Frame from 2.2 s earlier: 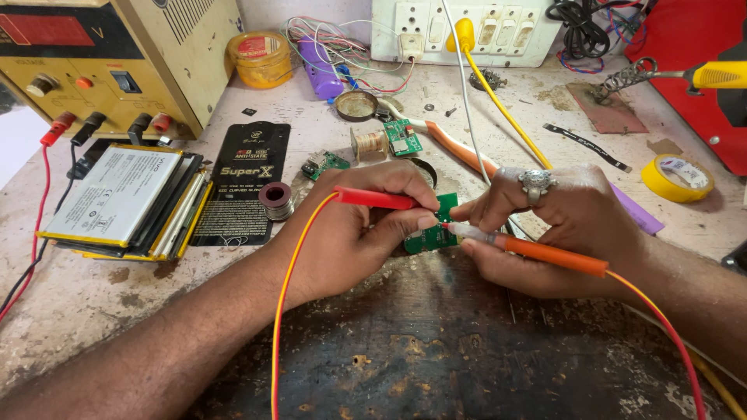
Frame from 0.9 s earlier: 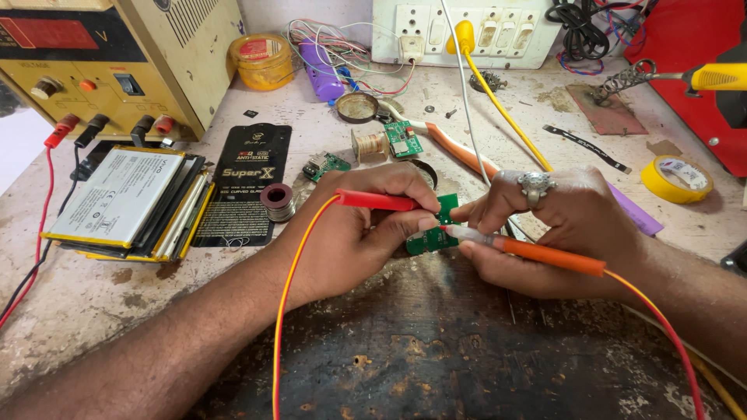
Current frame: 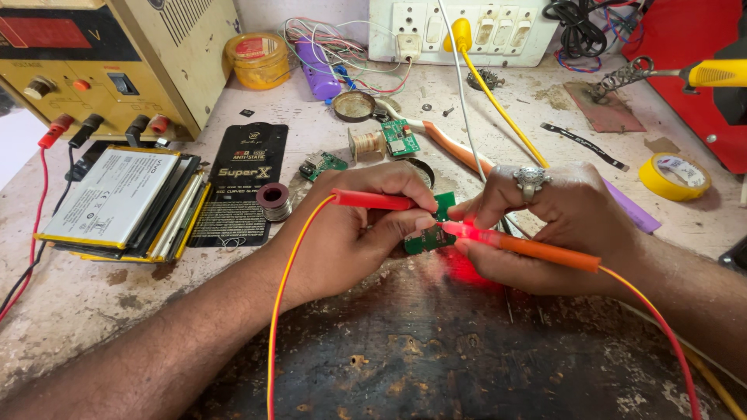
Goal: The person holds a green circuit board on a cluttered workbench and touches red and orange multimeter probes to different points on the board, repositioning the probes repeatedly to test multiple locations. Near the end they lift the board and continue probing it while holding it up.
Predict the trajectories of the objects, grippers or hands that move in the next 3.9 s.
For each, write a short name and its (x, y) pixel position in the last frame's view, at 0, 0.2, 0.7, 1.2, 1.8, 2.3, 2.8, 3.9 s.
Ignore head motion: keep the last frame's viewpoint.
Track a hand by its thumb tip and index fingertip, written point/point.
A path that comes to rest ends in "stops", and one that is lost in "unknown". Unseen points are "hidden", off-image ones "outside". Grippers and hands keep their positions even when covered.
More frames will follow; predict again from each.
red test probe: (373, 201) (377, 201) (382, 205) (382, 202) (386, 200) (392, 205) (404, 206) (424, 211)
orange test probe with light-up tip: (519, 246) (522, 246) (527, 250) (528, 246) (532, 243) (540, 247) (557, 249) (573, 255)
green circuit board: (430, 229) (433, 229) (438, 232) (438, 230) (444, 230) (450, 234) (463, 235) (482, 240)
left hand: (428, 223)/(423, 210) (432, 223)/(428, 211) (437, 228)/(433, 214) (436, 224)/(431, 212) (443, 223)/(439, 209) (449, 228)/(445, 214) (462, 230)/(460, 216) (480, 236)/(477, 221)
right hand: (473, 252)/(485, 240) (477, 259)/(492, 238) (480, 260)/(492, 241) (479, 257)/(492, 236) (485, 253)/(496, 234) (491, 258)/(502, 238) (503, 256)/(519, 243) (522, 266)/(532, 244)

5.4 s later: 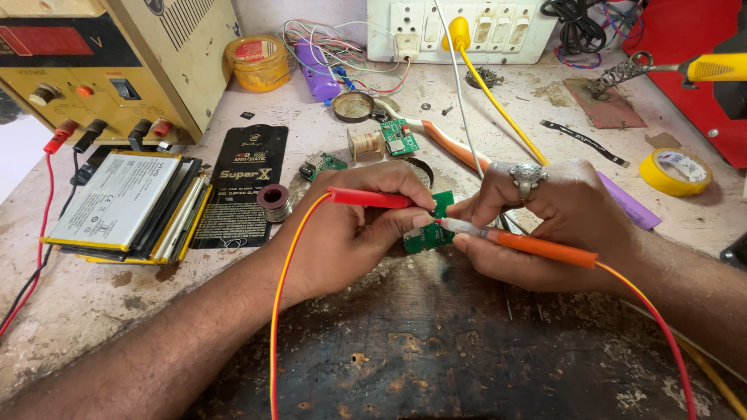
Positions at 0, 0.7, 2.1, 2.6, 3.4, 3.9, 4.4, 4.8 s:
red test probe: (370, 198) (389, 203) (405, 193) (395, 193) (388, 198) (386, 198) stops
orange test probe with light-up tip: (518, 241) (534, 245) (533, 240) (508, 239) (497, 240) (495, 241) stops
green circuit board: (430, 228) (447, 232) (459, 226) (444, 228) (437, 231) (434, 231) stops
left hand: (424, 219)/(423, 209) (444, 226)/(442, 212) (455, 214)/(459, 206) (435, 214)/(438, 209) (429, 219)/(432, 213) (428, 218)/(431, 214) (423, 218)/(428, 215) (422, 220)/(425, 216)
right hand: (469, 253)/(484, 234) (485, 257)/(496, 240) (493, 254)/(501, 233) (470, 248)/(474, 235) (464, 252)/(468, 235) (463, 251)/(462, 232) (458, 253)/(463, 237) (457, 252)/(462, 234)

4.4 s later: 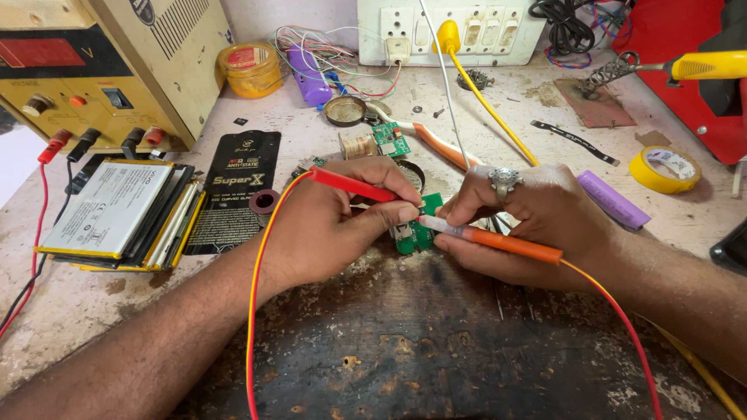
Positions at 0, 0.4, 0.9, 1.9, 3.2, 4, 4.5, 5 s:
red test probe: (355, 187) (353, 187) (349, 188) (340, 185) (327, 187) (311, 184) stops
orange test probe with light-up tip: (490, 238) (490, 238) (486, 240) (473, 236) (441, 251) (440, 244) (440, 246) (434, 253)
green circuit board: (417, 228) (415, 228) (411, 229) (401, 226) (380, 226) (372, 222) stops
left hand: (405, 211)/(412, 207) (405, 213)/(409, 209) (399, 213)/(406, 206) (388, 210)/(395, 204) (377, 216)/(379, 209) (366, 211)/(371, 205) stops
right hand: (451, 254)/(457, 235) (449, 253)/(455, 231) (446, 254)/(448, 235) (434, 252)/(444, 233) (401, 253)/(411, 234) (396, 249)/(411, 231) (394, 249)/(409, 231) (391, 258)/(401, 234)

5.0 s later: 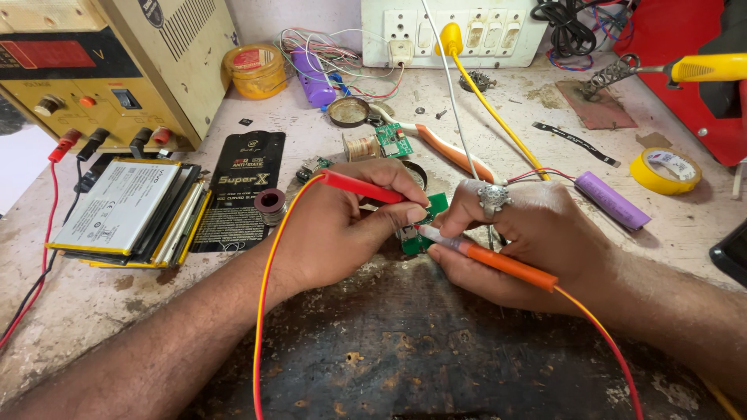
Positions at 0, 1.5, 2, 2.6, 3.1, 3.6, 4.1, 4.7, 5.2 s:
orange test probe with light-up tip: (486, 257) (490, 249) (493, 246) (496, 248) (492, 248) (495, 255) (503, 250) stops
right hand: (442, 262)/(452, 239) (444, 253)/(456, 234) (443, 250)/(454, 234) (451, 254)/(457, 231) (443, 256)/(454, 233) (454, 258)/(463, 246) stops

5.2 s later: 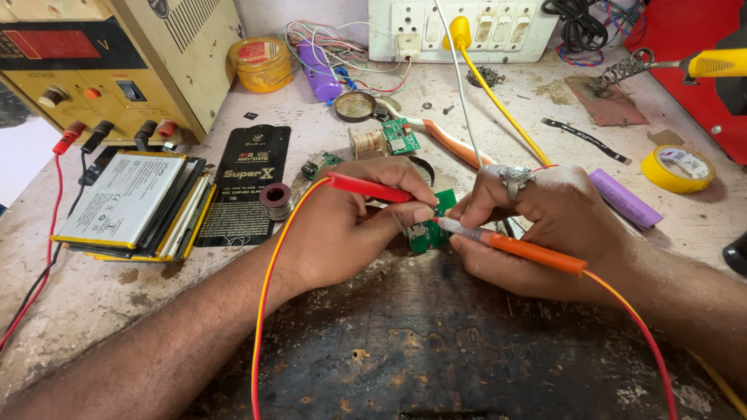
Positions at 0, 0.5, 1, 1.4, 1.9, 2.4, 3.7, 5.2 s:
orange test probe with light-up tip: (510, 245) (525, 246) (526, 248) (528, 247) (526, 249) (525, 250) (529, 249) (531, 250)
right hand: (464, 255)/(471, 236) (479, 261)/(482, 245) (474, 263)/(486, 249) (475, 263)/(489, 248) (474, 263)/(487, 250) (473, 267)/(485, 252) (481, 266)/(486, 255) (479, 265)/(494, 252)

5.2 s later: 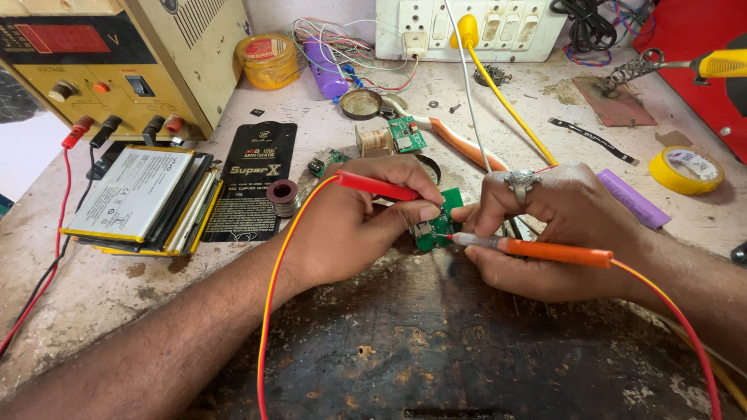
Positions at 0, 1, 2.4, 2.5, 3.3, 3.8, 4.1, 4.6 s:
orange test probe with light-up tip: (530, 249) (528, 250) (572, 223) (563, 240) (551, 257) stops
right hand: (478, 263)/(493, 251) (476, 265)/(489, 250) (503, 229)/(499, 216) (501, 247)/(497, 234) (495, 263)/(504, 238) stops

